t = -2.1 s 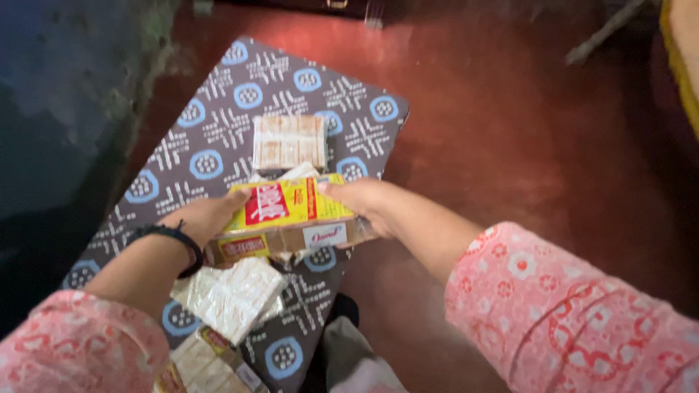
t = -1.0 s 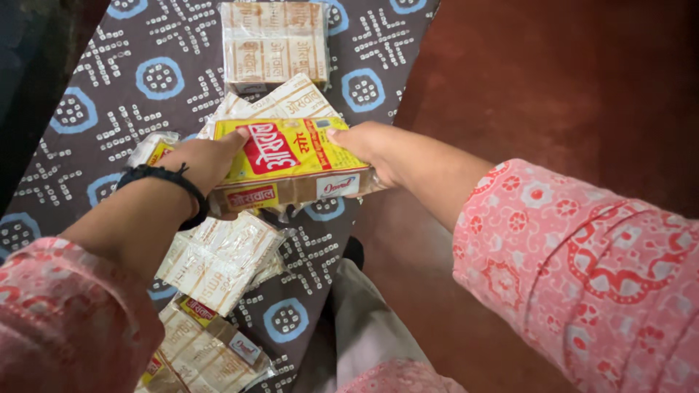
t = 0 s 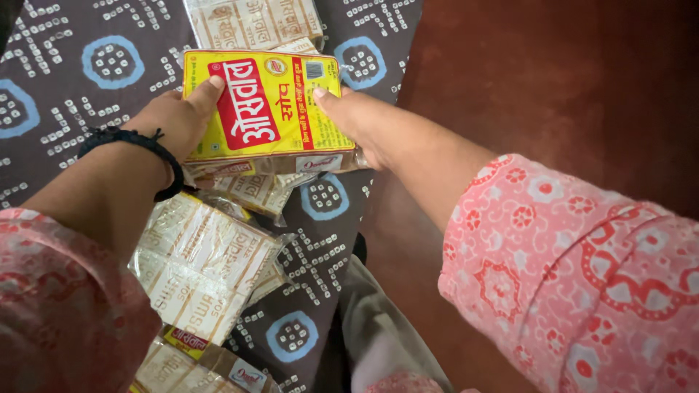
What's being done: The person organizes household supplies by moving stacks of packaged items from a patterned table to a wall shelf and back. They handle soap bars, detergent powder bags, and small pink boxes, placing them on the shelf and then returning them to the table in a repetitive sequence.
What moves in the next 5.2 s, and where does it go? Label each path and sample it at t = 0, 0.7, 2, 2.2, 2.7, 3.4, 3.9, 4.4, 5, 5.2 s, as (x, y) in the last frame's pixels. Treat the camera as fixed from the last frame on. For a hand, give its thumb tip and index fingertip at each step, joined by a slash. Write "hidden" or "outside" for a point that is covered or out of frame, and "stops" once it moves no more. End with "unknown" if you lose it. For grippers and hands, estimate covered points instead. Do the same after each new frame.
yellow-labelled soap multipack: (265, 109) (265, 111) (264, 124) (253, 119) (186, 66) (167, 58) (143, 53) (136, 51) stops
left hand: (218, 81)/(185, 99) (219, 81)/(188, 105) (244, 117)/(206, 135) (227, 101)/(218, 113) (163, 76)/(179, 80) (188, 83)/(163, 74) (193, 101)/(165, 49) (199, 114)/(166, 62) (218, 155)/(185, 109) (212, 153)/(190, 121)
right hand: (316, 91)/(309, 101) (317, 94)/(339, 102) (312, 144)/(331, 156) (300, 149)/(339, 120) (311, 169)/(319, 120) (319, 170)/(322, 122) (332, 168)/(331, 123) (340, 173)/(330, 123) (334, 192)/(320, 150) (337, 200)/(325, 170)

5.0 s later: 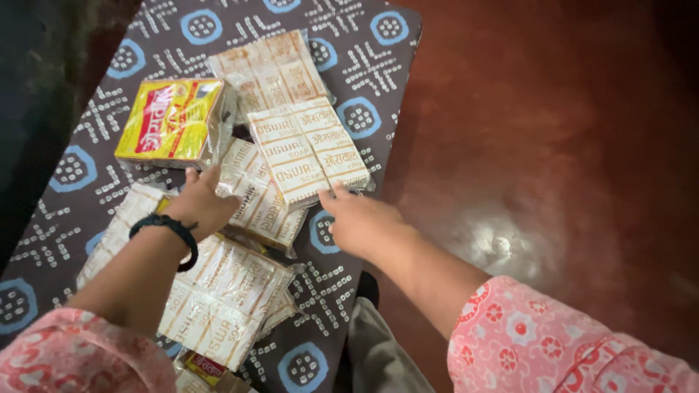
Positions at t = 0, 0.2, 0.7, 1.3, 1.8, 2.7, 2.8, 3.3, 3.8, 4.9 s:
left hand: (239, 201)/(213, 165) (234, 199)/(217, 174) (209, 194)/(212, 188) (178, 202)/(190, 198) (62, 205)/(105, 183) unknown
right hand: (338, 228)/(325, 192) (340, 233)/(330, 208) (342, 213)/(338, 207) (333, 247)/(323, 216) (313, 305)/(306, 225) unknown

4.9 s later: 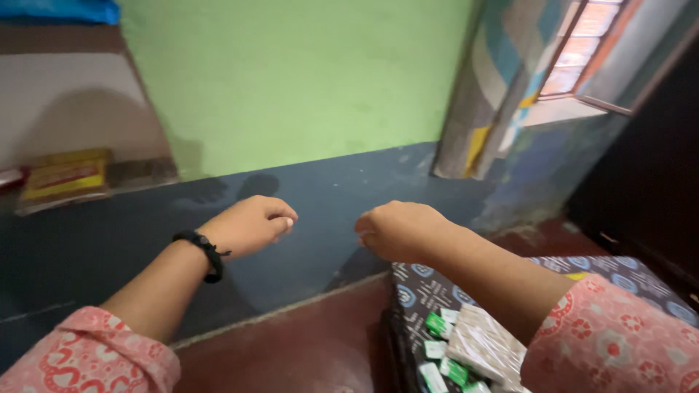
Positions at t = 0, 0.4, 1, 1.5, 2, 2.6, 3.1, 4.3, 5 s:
soap multipack with yellow front and white back: (66, 179) (66, 179) (66, 179) (66, 179) (66, 179) (66, 179) (71, 177) (82, 189) (81, 192)
left hand: (286, 226)/(291, 223) (204, 199)/(209, 196) (136, 201)/(141, 200) (34, 186)/(44, 186) (15, 171)/(27, 172) (36, 149)/(48, 151) (66, 168)/(80, 169) (100, 187)/(79, 168) (98, 195)/(79, 177)
right hand: (367, 242)/(363, 238) (285, 195)/(284, 193) (209, 182)/(206, 180) (113, 176)/(118, 173) (76, 169)/(82, 166) (88, 156)/(90, 159) (96, 160)/(92, 163) (78, 219)/(94, 170) (87, 204)/(93, 172)

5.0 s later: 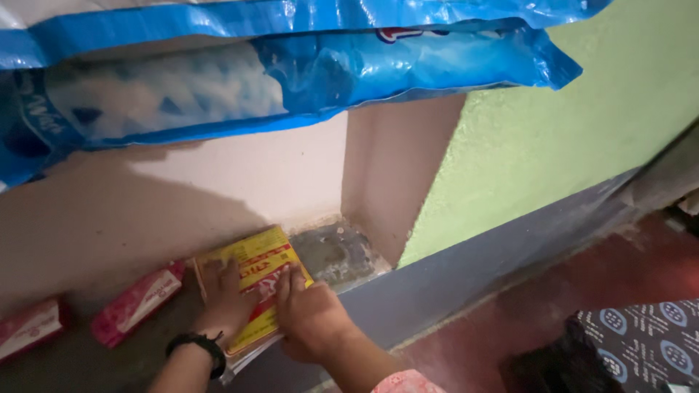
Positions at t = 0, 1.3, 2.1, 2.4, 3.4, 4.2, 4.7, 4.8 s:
soap multipack with yellow front and white back: (251, 290) (299, 233) (300, 255) (298, 259) (290, 268) (290, 265) (294, 264) (296, 263)
left hand: (265, 287)/(227, 256) (314, 207)/(282, 185) (304, 226)/(290, 222) (293, 220)/(275, 240) (268, 245)/(255, 225) (268, 274)/(260, 273) (270, 266)/(253, 251) (267, 262)/(251, 249)
right hand: (291, 329)/(284, 274) (310, 281)/(337, 221) (333, 280)/(329, 247) (331, 286)/(335, 250) (319, 271)/(334, 241) (325, 263)/(344, 242) stops

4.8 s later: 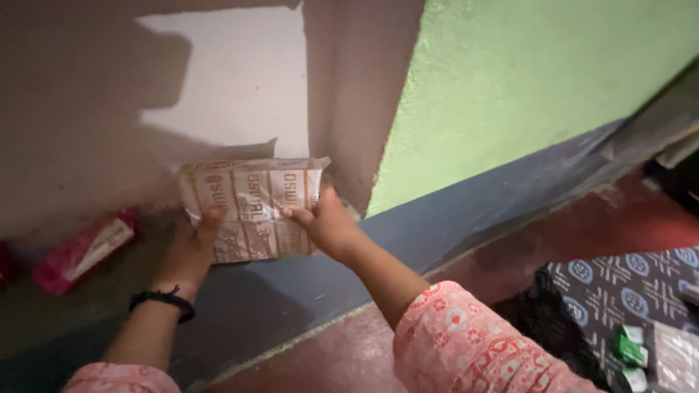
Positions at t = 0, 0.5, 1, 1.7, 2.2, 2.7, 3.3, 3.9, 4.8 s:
soap multipack with yellow front and white back: (253, 210) (282, 238) (282, 248) (309, 271) (386, 324) outside outside outside outside
left hand: (220, 208)/(207, 197) (242, 208)/(235, 224) (244, 210)/(240, 221) (281, 233)/(260, 252) (359, 274)/(342, 305) (489, 349)/(460, 367) outside outside/(685, 374) outside
right hand: (288, 209)/(310, 192) (309, 236)/(320, 254) (308, 250)/(305, 263) (347, 273)/(339, 291) (442, 325)/(427, 344) outside outside outside outside

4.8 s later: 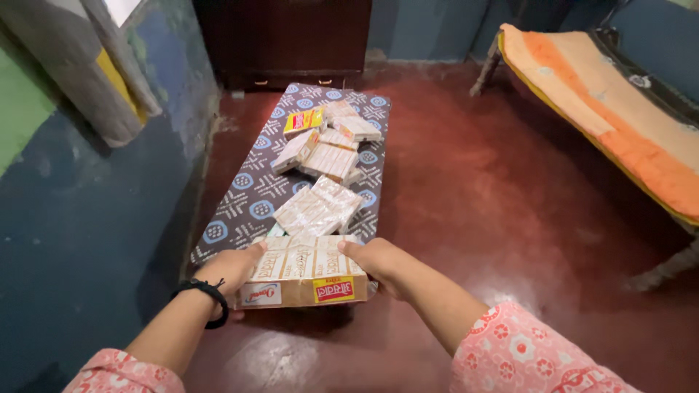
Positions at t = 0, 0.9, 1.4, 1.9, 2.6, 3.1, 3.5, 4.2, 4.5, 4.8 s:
soap multipack with yellow front and white back: (304, 271) (375, 209) (370, 175) (368, 166) (384, 143) (401, 137) (398, 125) (363, 114) (356, 122) (350, 134)
left hand: (264, 242)/(263, 270) (344, 186)/(336, 214) (343, 155)/(339, 177) (345, 144)/(341, 166) (359, 130)/(354, 152) (377, 125)/(373, 146) (377, 113)/(375, 133) (341, 102)/(338, 123) (333, 113)/(334, 131) (327, 128)/(325, 144)
right hand: (342, 244)/(343, 261) (408, 185)/(403, 205) (399, 158)/(396, 178) (397, 147)/(392, 166) (407, 119)/(405, 136) (423, 115)/(420, 131) (420, 105)/(417, 120) (382, 96)/(381, 109) (373, 107)/(372, 117) (365, 118)/(364, 127)

